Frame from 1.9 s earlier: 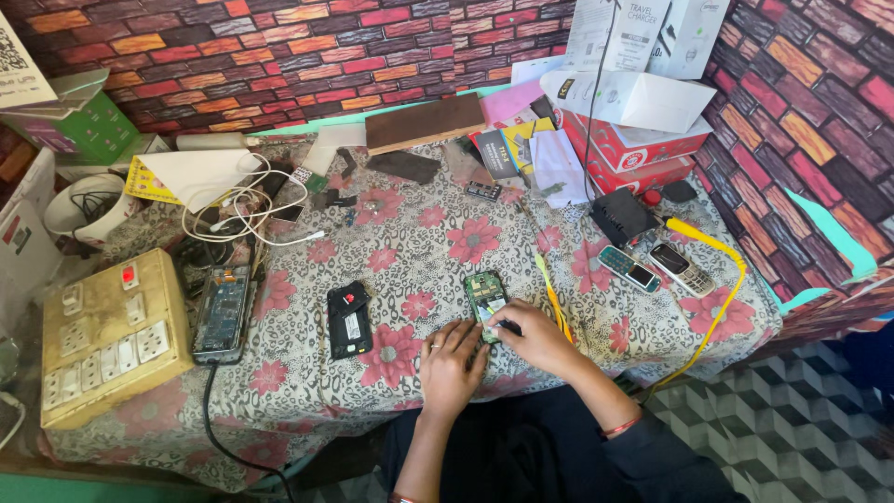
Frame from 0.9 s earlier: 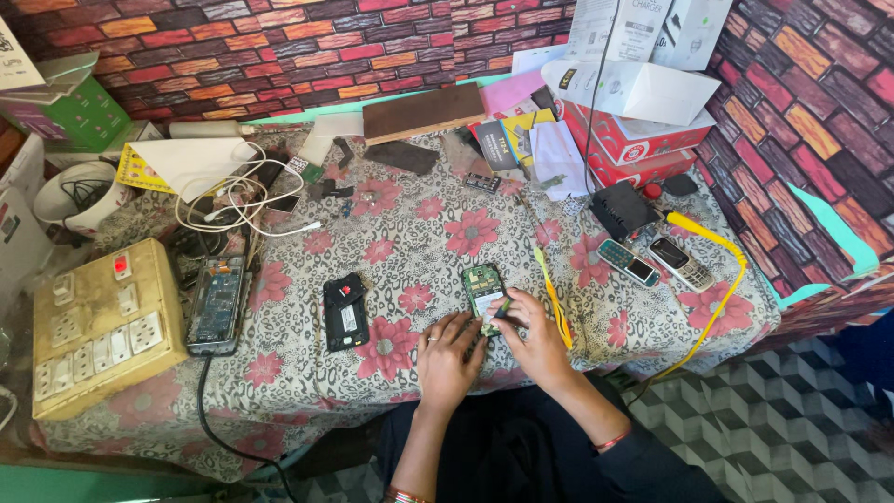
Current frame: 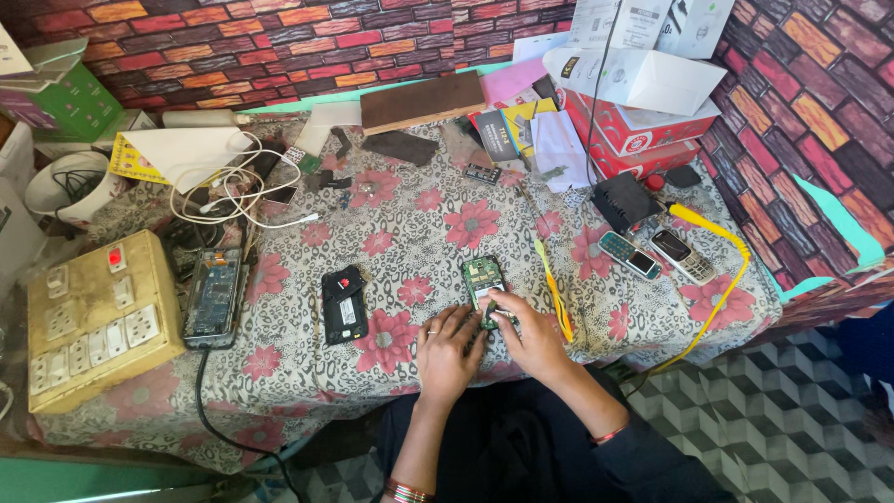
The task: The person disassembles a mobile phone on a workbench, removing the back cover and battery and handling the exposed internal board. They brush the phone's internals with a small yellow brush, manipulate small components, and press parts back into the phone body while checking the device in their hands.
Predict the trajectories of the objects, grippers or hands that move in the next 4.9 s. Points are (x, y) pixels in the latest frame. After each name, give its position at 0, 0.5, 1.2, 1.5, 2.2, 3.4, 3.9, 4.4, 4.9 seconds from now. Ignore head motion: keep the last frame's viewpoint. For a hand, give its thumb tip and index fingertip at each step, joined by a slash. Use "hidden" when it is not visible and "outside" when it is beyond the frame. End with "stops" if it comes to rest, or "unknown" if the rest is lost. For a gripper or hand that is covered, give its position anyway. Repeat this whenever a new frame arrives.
small black and green screwdriver: (492, 307) (487, 316) (471, 316) (476, 307) (479, 309) (479, 326) (483, 320) (483, 307) (529, 289)
left hand: (483, 333)/(478, 311) (482, 341)/(474, 324) (470, 347)/(464, 327) (475, 342)/(468, 324) (474, 343)/(469, 324) (470, 355)/(466, 333) (470, 340)/(468, 319) (476, 339)/(472, 319) (473, 346)/(469, 326)
right hand: (495, 319)/(495, 292) (476, 325)/(473, 301) (468, 331)/(468, 300) (474, 323)/(478, 289) (472, 325)/(484, 293) (476, 337)/(484, 306) (479, 329)/(489, 307) (476, 322)/(482, 293) (516, 295)/(536, 264)

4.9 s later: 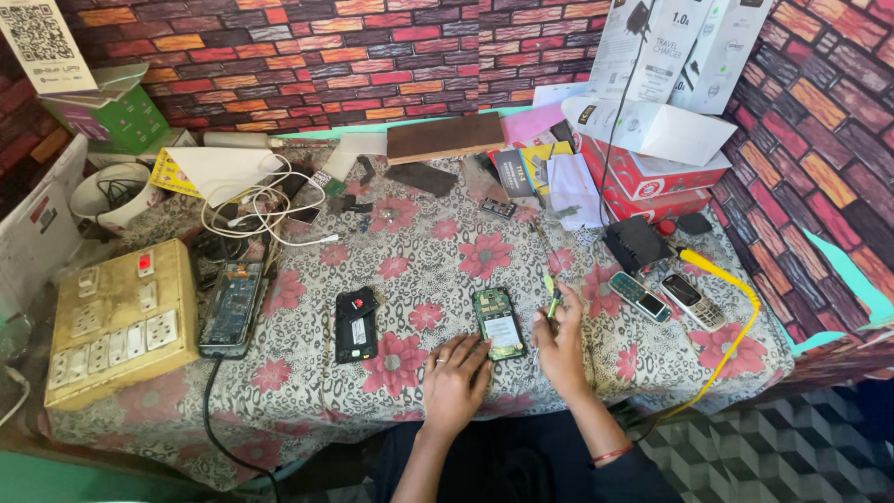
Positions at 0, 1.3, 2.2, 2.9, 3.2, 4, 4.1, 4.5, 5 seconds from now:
small black and green screwdriver: (552, 307) (536, 308) (542, 290) (531, 309) stops
black phone inner frame: (356, 326) (376, 305) (394, 319) (397, 334) (413, 333) (412, 335) (423, 327) (466, 355) (503, 389)
black phone back cover: (358, 330) hidden (392, 321) (394, 335) (411, 333) (409, 335) (420, 327) (463, 357) (503, 391)
left hand: (488, 364)/(485, 342) (401, 289)/(386, 269) (407, 322)/(376, 306) (392, 325)/(379, 312) (413, 343)/(396, 319) (419, 346)/(396, 324) (427, 340)/(413, 325) (444, 352)/(467, 339) (478, 384)/(511, 371)
right hand: (537, 313)/(561, 281) (525, 303)/(537, 274) (526, 319)/(541, 292) (529, 322)/(532, 304) (528, 324)/(530, 307) (633, 447)/(599, 406) (668, 486)/(631, 448) unknown

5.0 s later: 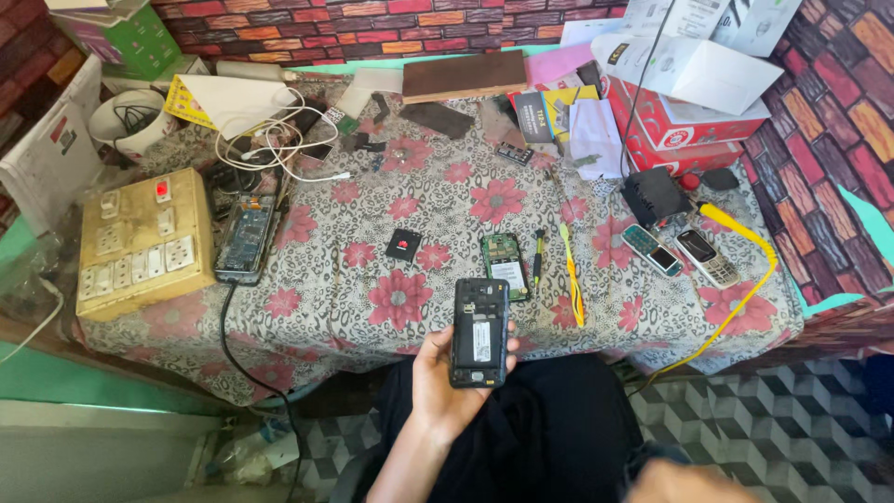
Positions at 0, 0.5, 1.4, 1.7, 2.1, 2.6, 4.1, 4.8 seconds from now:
yellow toothbrush: (573, 272) (573, 272) (573, 272) (573, 272) (573, 272) (573, 272) (554, 248) (566, 200)
black phone inner frame: (479, 333) (504, 349) (521, 350) (526, 360) (533, 364) (594, 344) (470, 283) (429, 234)
black phone back cover: (481, 337) (500, 353) (512, 357) (518, 365) (523, 367) (496, 341) (358, 210) (358, 210)
left hand: (447, 324)/(495, 311) (475, 348)/(514, 338) (495, 345)/(530, 343) (499, 352)/(536, 351) (512, 377)/(540, 373) (475, 343)/(511, 336) (451, 274)/(478, 274) (406, 231)/(441, 221)
right hand: outside (503, 407)/(507, 385) (515, 411)/(518, 382) (527, 421)/(529, 391) (526, 426)/(529, 397) (576, 399)/(570, 377) (549, 253)/(569, 233) (568, 179)/(578, 162)

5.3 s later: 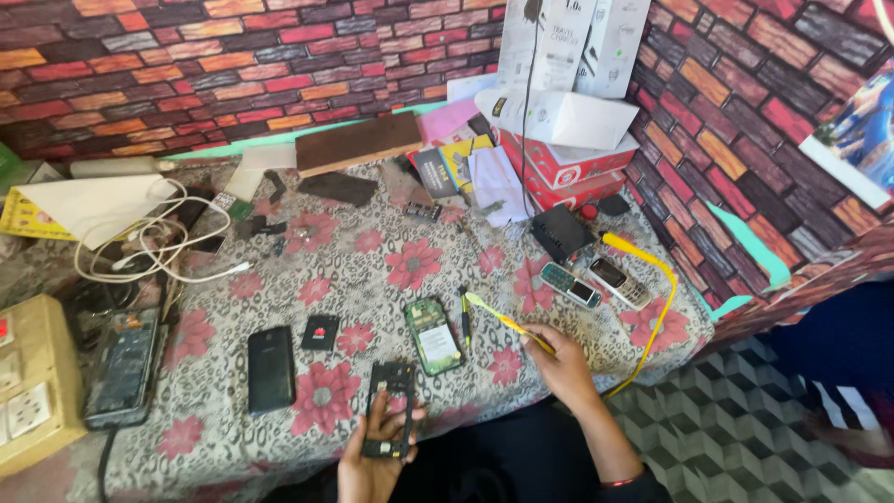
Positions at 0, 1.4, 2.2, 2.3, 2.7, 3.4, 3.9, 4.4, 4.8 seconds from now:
yellow toothbrush: (511, 323) (427, 396) (406, 386) (403, 390) (394, 428) (406, 450) (396, 399) (472, 340) (481, 320)
left hand: (358, 414)/(390, 387) (357, 412)/(378, 388) stops
right hand: (524, 342)/(523, 331) (456, 403)/(445, 390) (428, 402)/(418, 389) (428, 400)/(419, 388) (422, 437)/(413, 427) (436, 459)/(427, 442) (420, 413)/(411, 396) (490, 357)/(488, 338) (457, 332)/(456, 310)

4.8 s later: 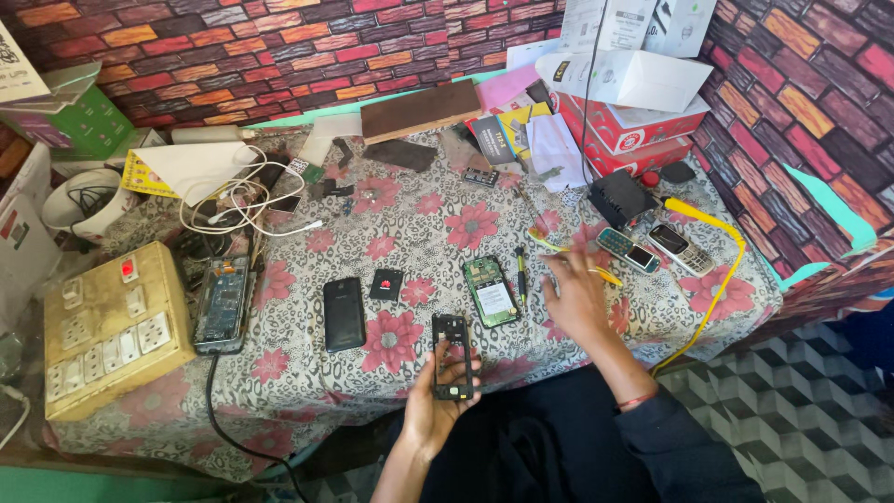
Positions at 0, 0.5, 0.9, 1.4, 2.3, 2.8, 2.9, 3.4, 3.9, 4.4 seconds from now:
yellow toothbrush: (576, 258) (563, 251) (560, 257) (506, 277) (534, 273) (545, 278) (542, 282) (539, 288) (532, 291) (519, 279)
black phone inner frame: (451, 356) (454, 354) (456, 353) (457, 353) (459, 273) (409, 278) (420, 276) (474, 280) (458, 287) (458, 287)
left hand: (427, 355)/(448, 339) (431, 351)/(448, 335) (434, 351)/(450, 336) (433, 351)/(448, 336) (467, 275)/(442, 264) (404, 254)/(419, 255) (426, 252)/(429, 251) (492, 270)/(468, 261) (454, 281)/(451, 271) (480, 289)/(437, 268)
right hand: (542, 275)/(542, 251) (570, 266)/(576, 245) (591, 280)/(578, 256) (537, 298)/(518, 277) (553, 296)/(545, 277) (565, 296)/(553, 280) (560, 293)/(549, 277) (557, 298)/(543, 285) (553, 303)/(541, 287) (540, 292)/(528, 277)

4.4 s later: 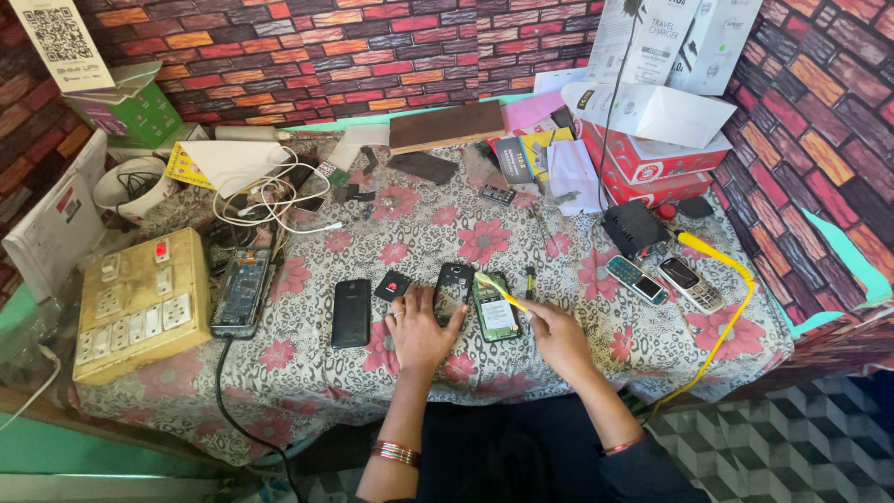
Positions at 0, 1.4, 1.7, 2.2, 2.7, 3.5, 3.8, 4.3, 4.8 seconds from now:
yellow toothbrush: (507, 296) (510, 310) (507, 322) (512, 349) (533, 346) (514, 326) (526, 314) (513, 302) (502, 314)
left hand: (466, 302)/(426, 277) (496, 355)/(489, 321) (495, 350)/(483, 313) (493, 349)/(481, 293) (496, 348)/(486, 314) (494, 351)/(487, 318) (492, 353)/(483, 319) stops
right hand: (527, 312)/(517, 295) (527, 326)/(517, 309) (530, 339)/(515, 323) (539, 359)/(523, 347) (567, 360)/(549, 342) (538, 348)/(523, 328) (552, 338)/(537, 317) (533, 320)/(516, 297) (522, 329)/(511, 312)

